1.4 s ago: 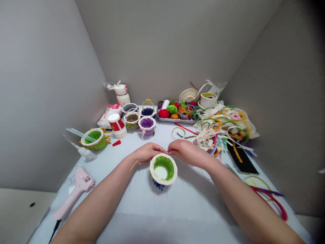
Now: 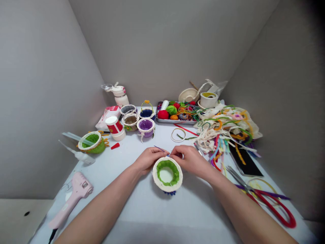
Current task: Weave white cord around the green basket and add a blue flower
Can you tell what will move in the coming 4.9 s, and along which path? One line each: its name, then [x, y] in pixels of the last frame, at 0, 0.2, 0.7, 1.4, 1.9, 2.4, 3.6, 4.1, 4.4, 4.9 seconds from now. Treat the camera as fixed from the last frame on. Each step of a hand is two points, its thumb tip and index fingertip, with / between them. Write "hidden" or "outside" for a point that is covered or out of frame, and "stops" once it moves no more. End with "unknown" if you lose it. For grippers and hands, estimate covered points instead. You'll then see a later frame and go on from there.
green basket with white rim and blue flower: [168, 175] [167, 175] [167, 178] [173, 176] [174, 175] [174, 167] [177, 172] [177, 172] [176, 172] [178, 176]
thin purple pipe cleaner: [163, 150] [164, 150] [164, 151] [168, 156] hidden hidden [171, 152] [170, 151] [172, 153] [170, 158]
right hand: [171, 155]/[172, 160] [169, 156]/[170, 159] [169, 159]/[167, 162] [173, 157]/[168, 153] [170, 155]/[170, 157] [184, 155]/[180, 159] [174, 148]/[172, 153] [171, 152]/[172, 156] [173, 156]/[175, 159] [174, 156]/[173, 161]

